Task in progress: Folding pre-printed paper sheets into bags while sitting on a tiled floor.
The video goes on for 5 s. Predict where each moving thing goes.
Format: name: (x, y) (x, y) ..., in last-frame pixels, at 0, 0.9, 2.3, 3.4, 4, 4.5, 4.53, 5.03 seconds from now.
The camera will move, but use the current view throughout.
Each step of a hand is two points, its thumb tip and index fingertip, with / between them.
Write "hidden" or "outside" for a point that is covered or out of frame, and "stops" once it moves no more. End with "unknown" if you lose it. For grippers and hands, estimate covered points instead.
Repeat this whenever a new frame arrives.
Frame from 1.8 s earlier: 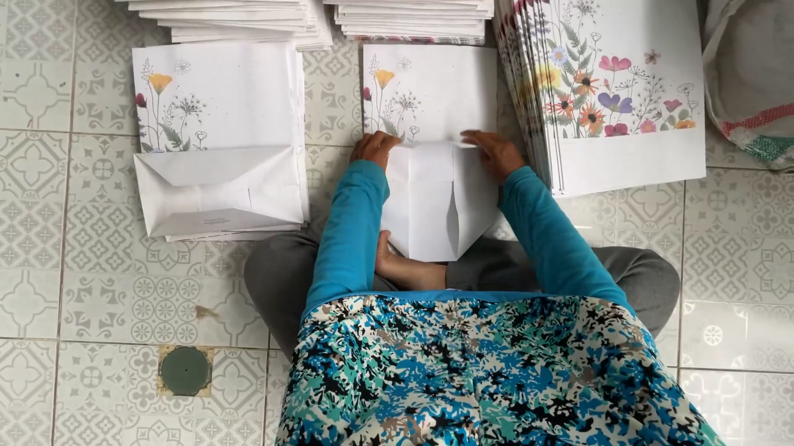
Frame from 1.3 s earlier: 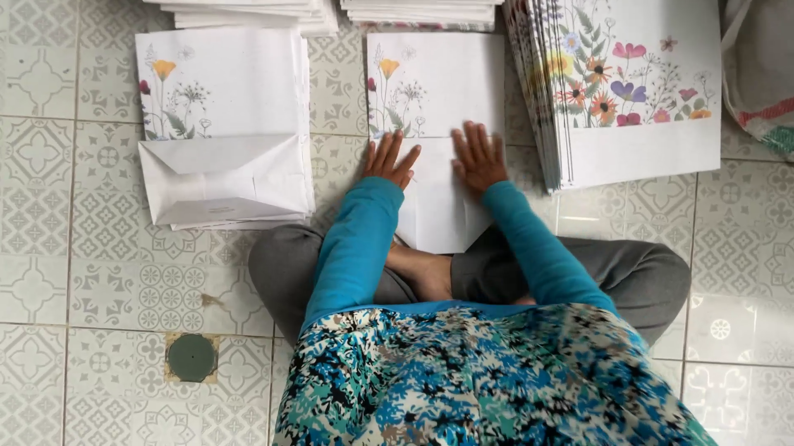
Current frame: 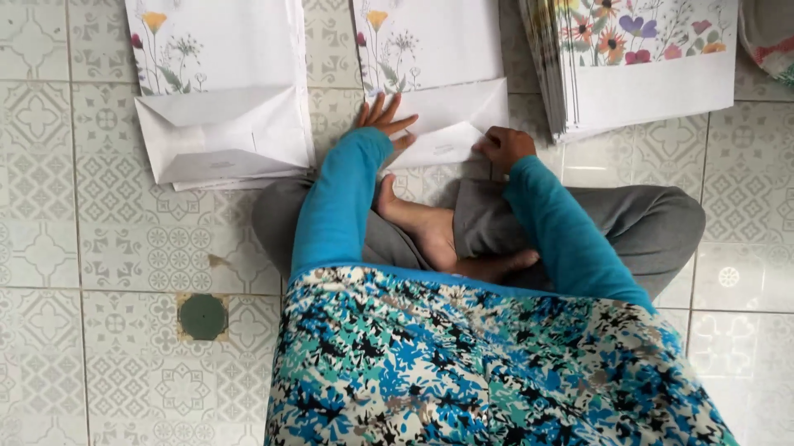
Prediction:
white floral paper bag: (432, 72) (433, 42) outside (138, 44) stops
white floral paper bag: (651, 37) (651, 37) (651, 37) (651, 37) (651, 37) outside outside outside
left hand: (413, 145)/(418, 117) (415, 127)/(405, 89) (109, 70)/(108, 67) (380, 18)/outside (513, 40)/(518, 19) (489, 75)/(508, 45) (488, 76)/(507, 47) outside
right hand: (479, 146)/(486, 140) (478, 111)/(496, 78) (238, 60)/(270, 28) (421, 14)/outside (525, 55)/(549, 23) (520, 50)/(536, 34) (527, 49)/(538, 35) outside

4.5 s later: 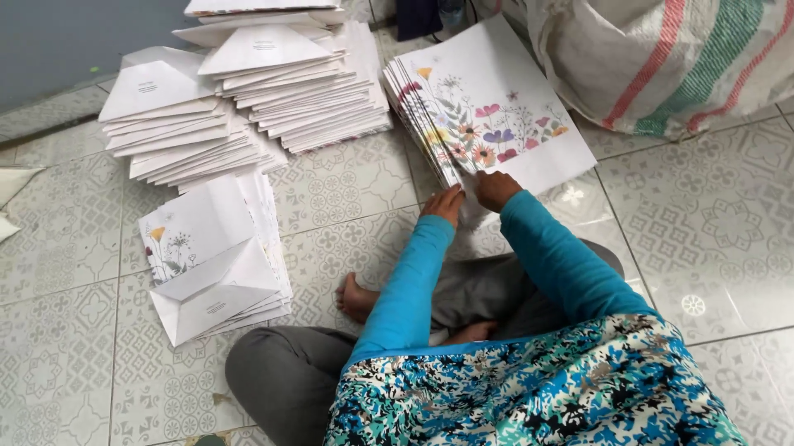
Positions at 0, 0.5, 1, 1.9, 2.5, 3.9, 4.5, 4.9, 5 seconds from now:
white floral paper bag: (495, 108) (504, 100) (404, 120) (361, 174) (361, 168) (387, 154) (396, 169) stops
left hand: (457, 212)/(463, 191) (477, 152)/(464, 105) (376, 183)/(366, 156) (440, 251)/(364, 169) (435, 240)/(353, 177) (360, 227)/(356, 211) (351, 222)/(343, 207) (394, 263)/(387, 213) (394, 267)/(389, 218)
right hand: (477, 188)/(481, 178) (514, 137)/(503, 136) (373, 149)/(338, 83) (396, 211)/(364, 130) (397, 210)/(370, 145) (449, 195)/(408, 196) (446, 199)/(445, 180) (463, 199)/(407, 191) (447, 242)/(407, 212)

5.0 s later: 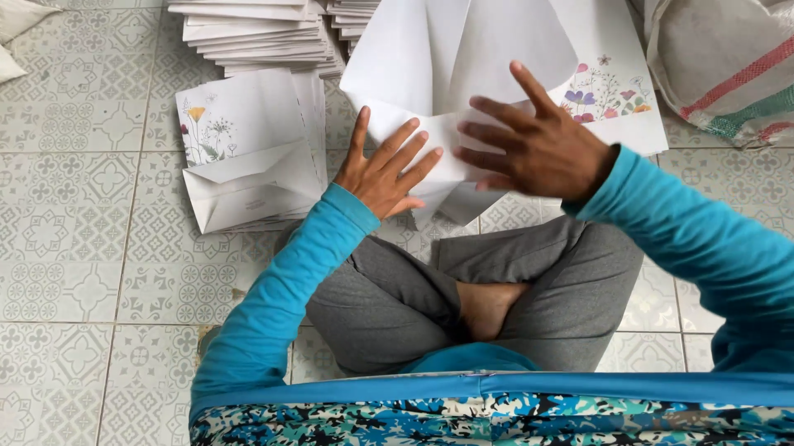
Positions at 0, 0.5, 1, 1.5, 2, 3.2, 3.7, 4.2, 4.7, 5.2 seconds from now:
white floral paper bag: (457, 102) (461, 105) (460, 105) (458, 102) (444, 94) (488, 150) (439, 78) (458, 96) (451, 119) (456, 112)
left hand: (424, 203)/(438, 146) (425, 179)/(426, 157) (440, 178)/(437, 173) (429, 187)/(437, 174) (467, 188)/(468, 162) (423, 135)/(423, 130) (453, 194)/(443, 120) (432, 174)/(425, 167) (396, 147)/(389, 130) (427, 216)/(425, 153)
right hand: (492, 184)/(459, 143) (464, 185)/(462, 166) (469, 186)/(468, 183) (518, 147)/(491, 128) (489, 169)/(475, 158) (448, 105)/(443, 95) outside (497, 150)/(442, 103) (514, 158)/(499, 144) (498, 145)/(470, 113)

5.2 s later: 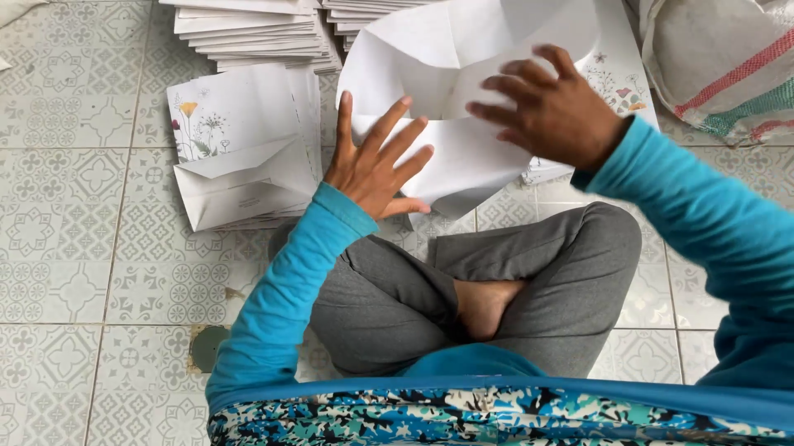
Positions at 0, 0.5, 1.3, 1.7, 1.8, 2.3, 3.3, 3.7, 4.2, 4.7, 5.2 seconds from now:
white floral paper bag: (459, 105) (456, 99) (440, 98) (444, 105) (437, 99) (439, 103) (432, 102) (425, 99) (438, 91) (430, 92) (439, 91)
left hand: (429, 211)/(427, 147) (419, 192)/(419, 164) (424, 173)/(428, 162) (449, 186)/(459, 187) (457, 192)/(465, 194) (442, 186)/(460, 189) (443, 178)/(456, 176) (432, 172)/(443, 174) (444, 182)/(450, 184) (454, 176)/(460, 163) (455, 182)/(459, 172)
right hand: (502, 139)/(474, 106) (471, 193)/(453, 144) (479, 180)/(462, 168) (527, 135)/(494, 117) (525, 134)/(491, 115) (524, 132)/(495, 121) (482, 112)/(434, 70) (492, 146)/(452, 113) (495, 158)/(483, 144) (493, 156)/(482, 141) (515, 132)/(506, 123)

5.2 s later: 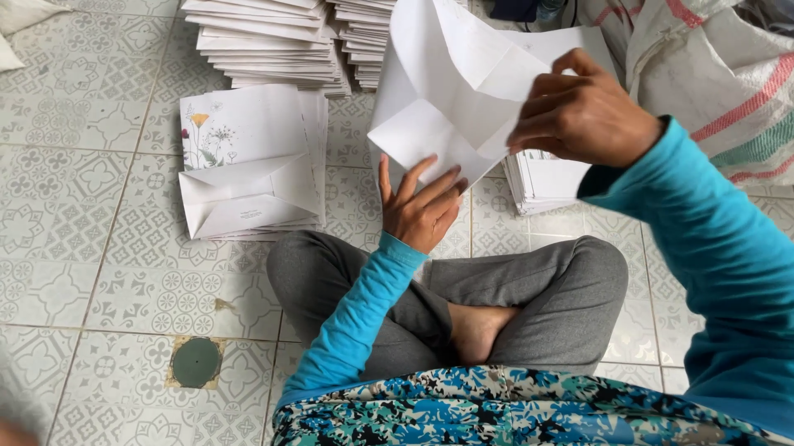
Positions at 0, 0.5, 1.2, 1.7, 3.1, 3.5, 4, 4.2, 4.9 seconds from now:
white floral paper bag: (453, 109) (463, 128) (487, 170) (478, 182) (421, 171) (417, 179) (418, 187) (417, 191) (423, 196)
left hand: (461, 194)/(466, 184) (392, 135)/(392, 130) (419, 162)/(421, 150) (402, 133)/(399, 115) (447, 307)/(452, 299) (362, 212)/(359, 181) (363, 226)/(375, 206) (372, 215)/(372, 205) (376, 247)/(380, 213)
right hand: (520, 150)/(513, 142) (535, 165)/(538, 123) (458, 118)/(453, 107) (476, 70)/(475, 72) (332, 186)/(324, 171) (460, 239)/(475, 186) (467, 222)/(463, 194) (466, 218)/(461, 205) (465, 223)/(464, 202)

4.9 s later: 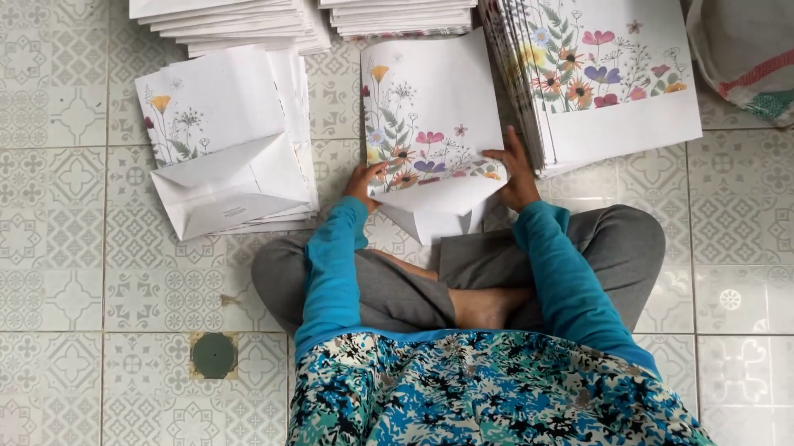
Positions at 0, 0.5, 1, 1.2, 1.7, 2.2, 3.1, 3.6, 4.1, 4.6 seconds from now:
left hand: (384, 198)/(385, 158) (383, 170)/(377, 169) (386, 159)/(376, 177) (390, 164)/(376, 175) (420, 165)/(410, 137) (416, 173)/(401, 145) (397, 155)/(387, 125) (402, 170)/(410, 149) (419, 191)/(418, 161) (421, 216)/(422, 170)
right hand: (485, 174)/(484, 149) (486, 162)/(489, 153) (492, 143)/(509, 137) (494, 148)/(507, 142) (465, 160)/(471, 133) (476, 163)/(487, 139) (483, 133)/(470, 90) (484, 162)/(467, 138) (441, 178)/(438, 154) (496, 231)/(468, 205)

